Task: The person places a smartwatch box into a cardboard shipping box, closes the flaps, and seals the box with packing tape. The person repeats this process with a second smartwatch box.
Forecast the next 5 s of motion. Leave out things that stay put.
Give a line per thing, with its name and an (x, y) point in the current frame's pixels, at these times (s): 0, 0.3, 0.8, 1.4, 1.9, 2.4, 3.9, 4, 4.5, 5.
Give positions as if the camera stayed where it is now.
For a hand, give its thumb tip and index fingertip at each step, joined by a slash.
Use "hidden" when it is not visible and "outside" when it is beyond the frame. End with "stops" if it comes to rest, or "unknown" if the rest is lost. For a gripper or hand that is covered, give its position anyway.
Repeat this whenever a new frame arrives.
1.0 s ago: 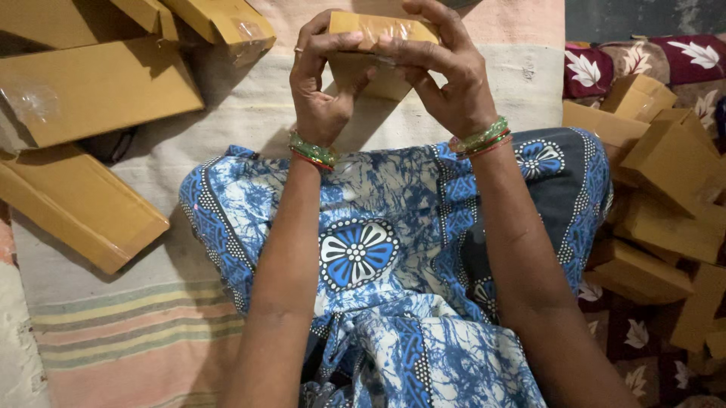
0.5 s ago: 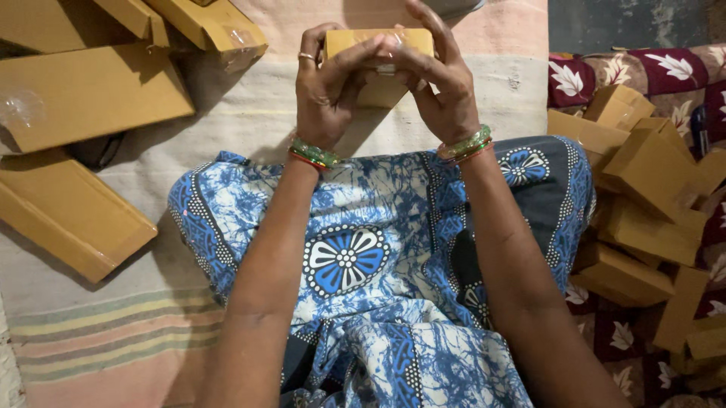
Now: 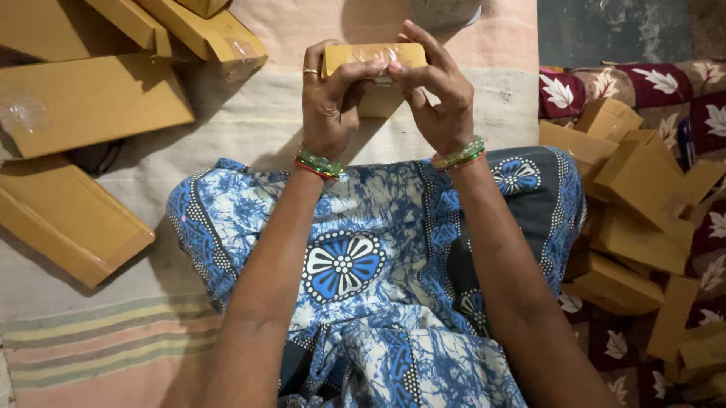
small brown cardboard shipping box: (374, 75) (373, 76) (377, 70) (373, 74) (369, 64) (364, 63) (364, 67) (363, 70) (392, 64) (365, 103)
strip of clear packing tape: hidden hidden outside (462, 36) (449, 49) (360, 53) (373, 46) (370, 49) hidden hidden
left hand: (366, 80)/(376, 64) (357, 84)/(370, 63) (366, 78)/(373, 52) (358, 80)/(367, 50) (345, 70)/(364, 34) (359, 74)/(361, 41) (364, 60)/(354, 36) (364, 60)/(355, 40) (373, 96)/(296, 59) (326, 120)/(299, 98)
right hand: (398, 79)/(392, 68) (462, 5)/outside outside (475, 26)/(479, 25) (469, 40)/(467, 34) (371, 51)/(372, 41) (379, 54)/(376, 36) (377, 56)/(373, 41) (436, 59)/(445, 52) (433, 99)/(441, 77)

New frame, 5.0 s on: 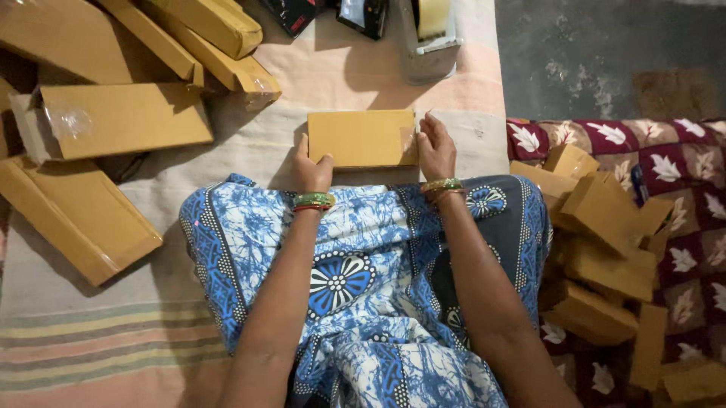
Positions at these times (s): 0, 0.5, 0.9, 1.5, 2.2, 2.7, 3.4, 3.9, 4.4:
small brown cardboard shipping box: (362, 138) (359, 134) (357, 134) (377, 114) (368, 133) stops
left hand: (327, 151)/(305, 133) (325, 147)/(305, 128) (326, 147)/(305, 129) (292, 126)/(297, 112) (320, 118)/(318, 122) (319, 120)/(317, 122) (299, 120)/(310, 120) (306, 116)/(314, 121) (297, 118)/(309, 115)
right hand: (420, 137)/(427, 119) (382, 141)/(413, 109) (371, 145)/(404, 106) (470, 104)/(440, 91) (378, 140)/(421, 110) (374, 140)/(417, 111) (335, 152)/(361, 112) (386, 138)/(421, 114) (402, 133)/(425, 114)

